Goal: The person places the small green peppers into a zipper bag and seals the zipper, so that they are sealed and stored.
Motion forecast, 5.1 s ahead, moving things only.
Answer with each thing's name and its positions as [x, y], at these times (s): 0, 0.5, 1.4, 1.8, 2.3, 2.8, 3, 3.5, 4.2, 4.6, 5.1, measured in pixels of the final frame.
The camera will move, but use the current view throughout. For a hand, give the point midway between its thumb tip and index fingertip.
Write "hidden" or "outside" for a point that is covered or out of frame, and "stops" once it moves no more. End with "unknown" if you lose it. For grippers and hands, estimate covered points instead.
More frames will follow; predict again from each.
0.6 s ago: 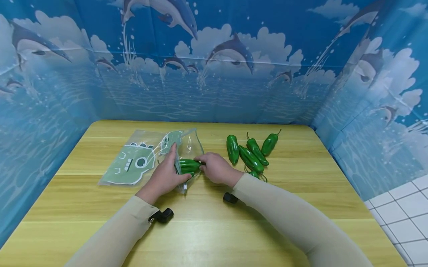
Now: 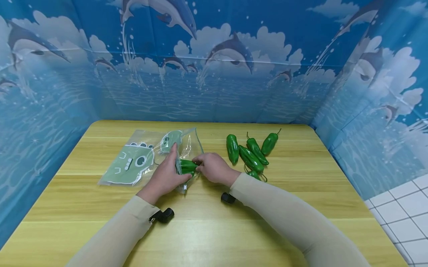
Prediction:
right hand: [200, 165] [197, 165] [194, 164] [200, 157] [228, 138] [254, 133] [264, 135] [273, 141] [277, 146] [279, 148] [280, 149]

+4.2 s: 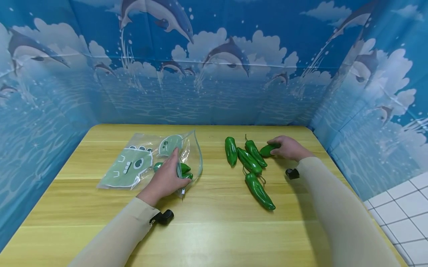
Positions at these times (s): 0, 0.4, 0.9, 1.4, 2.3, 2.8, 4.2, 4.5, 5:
small green pepper: [270, 149] [270, 150] [271, 150] [272, 150] [274, 145] [257, 132] [195, 155] [193, 157] [191, 160]
right hand: [275, 148] [277, 150] [278, 151] [278, 151] [279, 146] [263, 133] [206, 156] [204, 159] [200, 160]

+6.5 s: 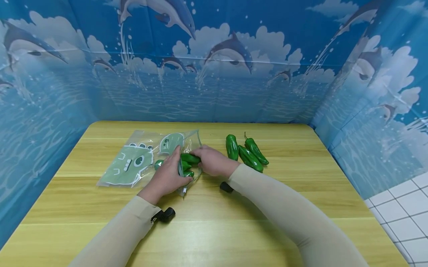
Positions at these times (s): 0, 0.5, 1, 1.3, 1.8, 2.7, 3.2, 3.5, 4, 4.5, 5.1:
small green pepper: [187, 158] [183, 157] [182, 157] [178, 156] [174, 156] stops
right hand: [200, 159] [198, 156] [205, 159] [202, 157] [197, 157] [207, 152] [223, 146] [234, 145] [252, 143] [259, 146] [262, 149]

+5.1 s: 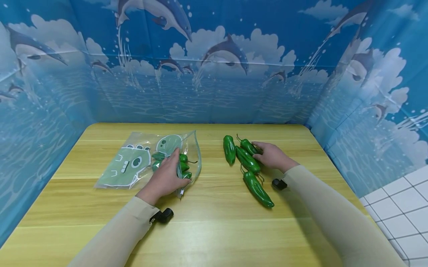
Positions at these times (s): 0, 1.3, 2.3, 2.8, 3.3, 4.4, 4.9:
small green pepper: [251, 149] [252, 149] [254, 146] [253, 141] [243, 142] [211, 159] [205, 158]
right hand: [259, 149] [261, 150] [264, 147] [262, 143] [252, 143] [220, 158] [216, 157]

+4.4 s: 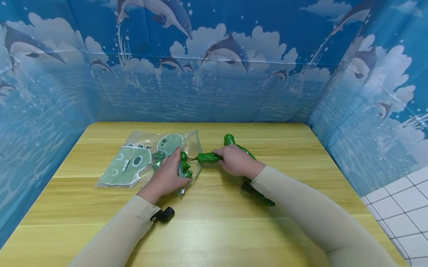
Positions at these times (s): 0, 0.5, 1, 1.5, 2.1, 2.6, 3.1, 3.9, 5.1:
small green pepper: [211, 158] [205, 157] [206, 156] [200, 157] [195, 157] [196, 159] [191, 159] [187, 158] [183, 159]
right hand: [221, 157] [216, 156] [216, 155] [211, 155] [208, 155] [208, 158] [201, 159] [201, 157] [198, 159]

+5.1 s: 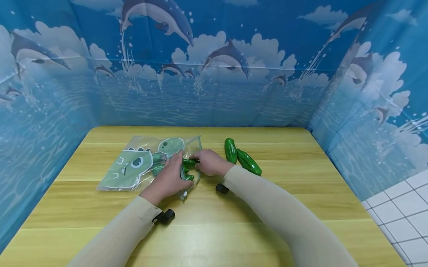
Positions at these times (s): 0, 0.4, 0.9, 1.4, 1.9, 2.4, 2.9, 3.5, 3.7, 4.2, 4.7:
right hand: [198, 163] [200, 163] [198, 163] [197, 163] [196, 163] [202, 156] [213, 152] [232, 154] [238, 157] [249, 170] [256, 180]

